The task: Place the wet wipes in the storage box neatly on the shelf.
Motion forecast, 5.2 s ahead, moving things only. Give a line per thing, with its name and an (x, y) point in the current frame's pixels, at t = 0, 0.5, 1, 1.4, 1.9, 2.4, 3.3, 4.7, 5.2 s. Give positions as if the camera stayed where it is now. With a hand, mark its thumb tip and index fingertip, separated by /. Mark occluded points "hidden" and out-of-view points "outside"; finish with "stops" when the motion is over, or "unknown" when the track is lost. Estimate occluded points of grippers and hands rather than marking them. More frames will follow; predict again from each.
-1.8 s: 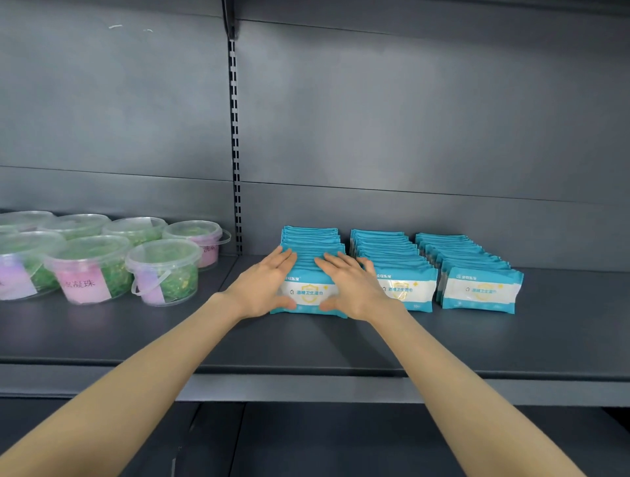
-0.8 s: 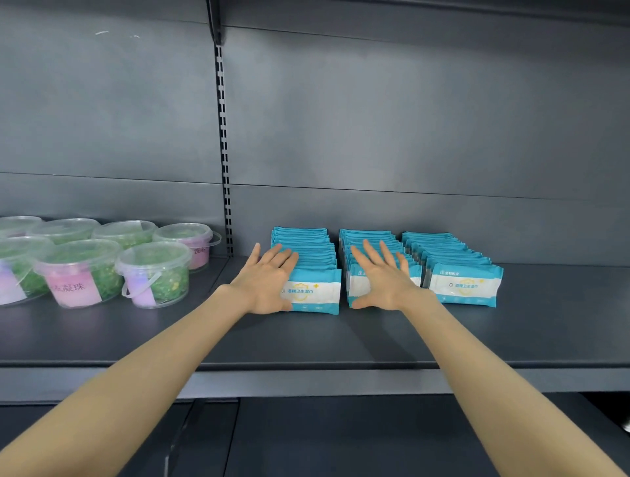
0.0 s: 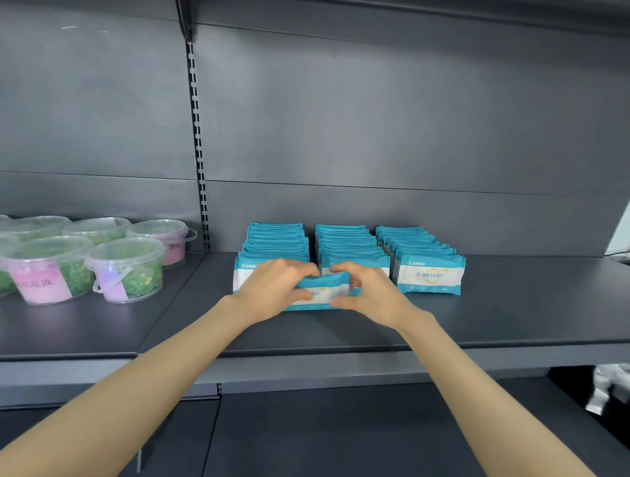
teal and white wet wipes pack: (317, 292) (360, 281) stops
left hand: (314, 287)/(317, 268) (345, 280)/(347, 240) (345, 284)/(343, 243) (355, 282)/(356, 240) (359, 286)/(366, 244) (396, 260)/(394, 228) outside outside outside
right hand: (329, 298)/(328, 268) (375, 281)/(376, 235) (370, 285)/(359, 244) (385, 283)/(382, 234) (422, 279)/(407, 242) (444, 263)/(436, 234) outside outside outside

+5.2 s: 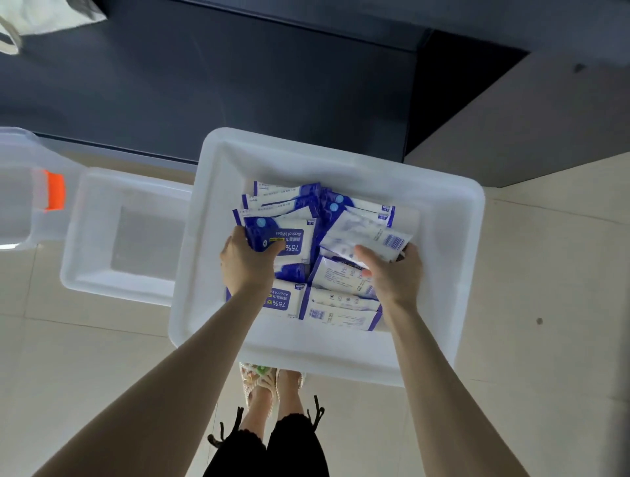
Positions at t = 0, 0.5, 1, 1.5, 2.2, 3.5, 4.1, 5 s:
blue and white alcohol wipes pack: (279, 239) (202, 297) hidden hidden hidden hidden hidden hidden
blue and white alcohol wipes pack: (365, 239) (322, 248) hidden hidden hidden hidden hidden hidden
left hand: (282, 236)/(256, 233) (162, 269)/(167, 261) unknown
right hand: (355, 246)/(373, 238) (346, 295)/(356, 255) unknown

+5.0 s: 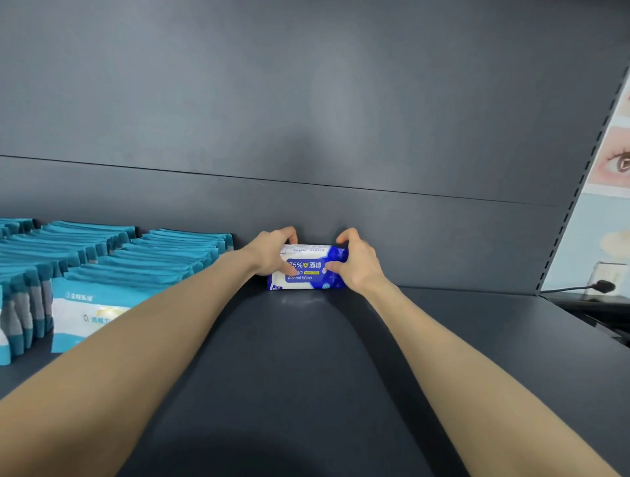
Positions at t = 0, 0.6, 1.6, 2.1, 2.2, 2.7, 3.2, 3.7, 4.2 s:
left hand: (295, 270)/(292, 247) (284, 264)/(290, 236) (503, 362)/(490, 278) outside outside outside outside outside outside
right hand: (326, 258)/(341, 240) (320, 270)/(328, 241) (577, 349)/(570, 280) outside outside outside outside outside outside

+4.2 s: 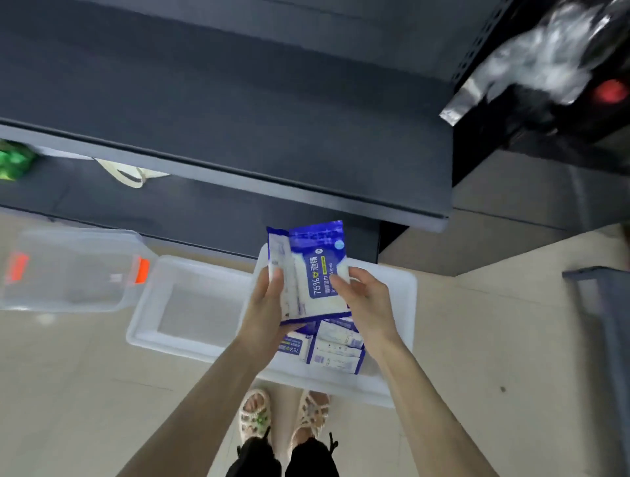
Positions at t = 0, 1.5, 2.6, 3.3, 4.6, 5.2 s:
blue and white alcohol wipes pack: (320, 270) hidden outside outside outside outside

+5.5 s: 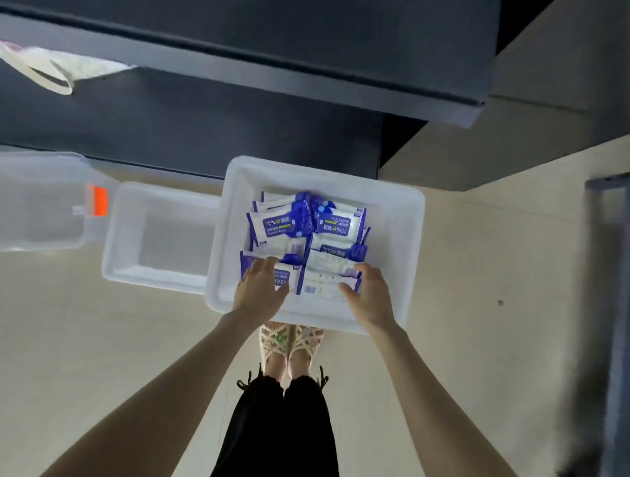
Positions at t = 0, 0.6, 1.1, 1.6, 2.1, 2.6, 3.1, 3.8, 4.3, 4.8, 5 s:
blue and white alcohol wipes pack: (275, 276) (277, 275) (278, 269) (239, 278) hidden hidden hidden hidden hidden hidden hidden
blue and white alcohol wipes pack: (332, 264) (329, 261) (327, 252) (334, 240) hidden hidden hidden hidden hidden hidden hidden
left hand: (285, 280)/(277, 258) (283, 269)/(258, 250) (282, 257)/(272, 253) (230, 253)/(207, 256) unknown
right hand: (341, 282)/(352, 268) (317, 263)/(343, 258) (330, 254)/(342, 257) (340, 235)/(346, 244) unknown

